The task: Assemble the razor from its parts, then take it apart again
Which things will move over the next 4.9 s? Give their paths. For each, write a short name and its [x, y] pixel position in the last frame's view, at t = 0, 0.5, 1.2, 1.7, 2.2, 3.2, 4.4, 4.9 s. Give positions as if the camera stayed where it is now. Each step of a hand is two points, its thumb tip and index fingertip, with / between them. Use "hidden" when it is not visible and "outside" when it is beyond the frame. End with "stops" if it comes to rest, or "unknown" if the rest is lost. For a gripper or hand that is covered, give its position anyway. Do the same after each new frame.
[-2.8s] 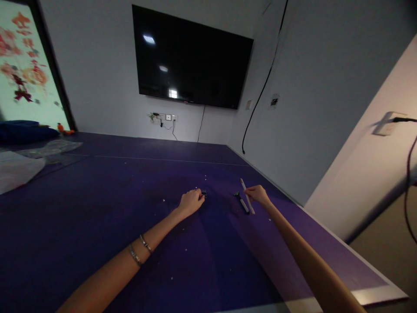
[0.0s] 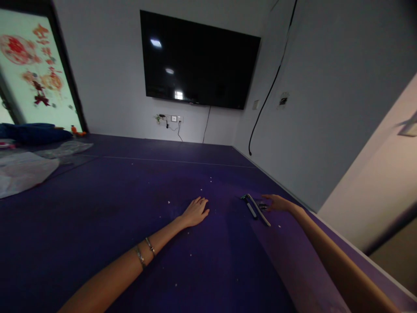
black and silver razor handle: [250, 207] [250, 207] [250, 207] [250, 207] [250, 207] [250, 205] [204, 194] [190, 199]
left hand: [209, 210]/[209, 202] [183, 196]/[183, 191] [169, 199]/[168, 193] unknown
right hand: [267, 207]/[260, 196] [227, 202]/[223, 195] [220, 205]/[219, 199] unknown

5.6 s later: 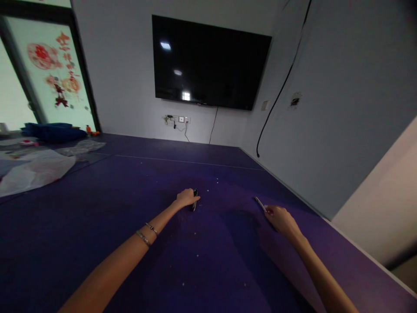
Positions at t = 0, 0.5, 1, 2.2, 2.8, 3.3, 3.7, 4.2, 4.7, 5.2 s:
pale gray toothbrush: [265, 209] [265, 210] [244, 207] [206, 204] stops
razor blade cartridge in clear cover: [271, 210] [271, 210] [271, 210] [271, 210] [271, 207] [272, 208] [239, 202] [215, 200] stops
left hand: [200, 198]/[193, 201] [197, 203]/[193, 205] [198, 203]/[194, 205] [191, 196]/[190, 196] stops
right hand: [267, 212]/[265, 214] [267, 217]/[272, 222] [242, 211]/[245, 218] [230, 200]/[230, 202] [271, 211]/[270, 202] [269, 211]/[268, 203] [236, 205]/[237, 195] [211, 202]/[214, 193] [210, 203]/[213, 193] [221, 199]/[223, 193]

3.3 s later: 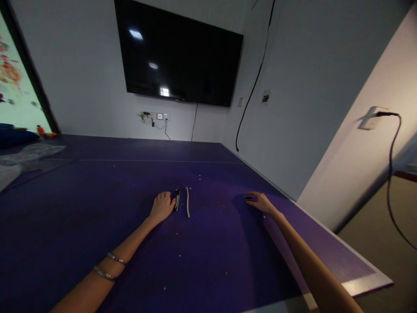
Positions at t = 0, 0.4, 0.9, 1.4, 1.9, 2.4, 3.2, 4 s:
razor blade cartridge in clear cover: [250, 198] [220, 196] [197, 197] stops
left hand: [174, 199]/[171, 196] [175, 199]/[171, 197] [175, 200]/[172, 197] [175, 200]/[172, 198] [174, 199]/[171, 196] [163, 197]/[158, 193] [163, 197]/[159, 193] [180, 196]/[176, 195]
right hand: [248, 201]/[247, 193] [218, 199]/[219, 190] [193, 200]/[197, 191] [193, 201]/[195, 190] [204, 195]/[205, 190] [213, 198]/[213, 194] unknown

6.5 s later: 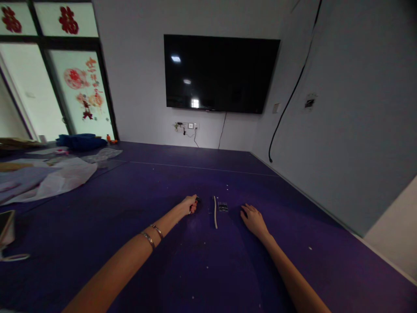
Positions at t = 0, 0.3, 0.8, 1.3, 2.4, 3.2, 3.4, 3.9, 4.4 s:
black and silver razor handle: hidden [195, 201] [200, 194] [206, 194] [208, 195] [211, 196] stops
pale gray toothbrush: [215, 212] [215, 212] [215, 212] [215, 212] [224, 192] [231, 187] [229, 190] [230, 190] [232, 188]

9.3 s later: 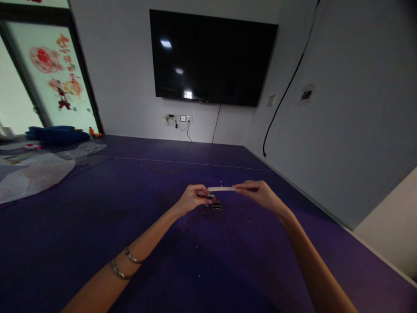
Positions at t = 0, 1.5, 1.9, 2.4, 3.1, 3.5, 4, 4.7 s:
pale gray toothbrush: [229, 189] [225, 189] [221, 204] [223, 203] [221, 208] [218, 212] [218, 208] [215, 210]
left hand: [213, 204]/[210, 198] [204, 186]/[208, 189] [205, 189]/[206, 190] [206, 190]/[207, 191] [209, 194]/[208, 195] [210, 195]/[208, 196] [211, 195]/[208, 194] [209, 193]/[209, 192]
right hand: [237, 192]/[232, 189] [225, 191]/[223, 185] [222, 209]/[220, 200] [222, 208]/[221, 200] [220, 213]/[220, 203] [218, 215]/[218, 205] [215, 215]/[216, 204] [214, 219]/[215, 206]

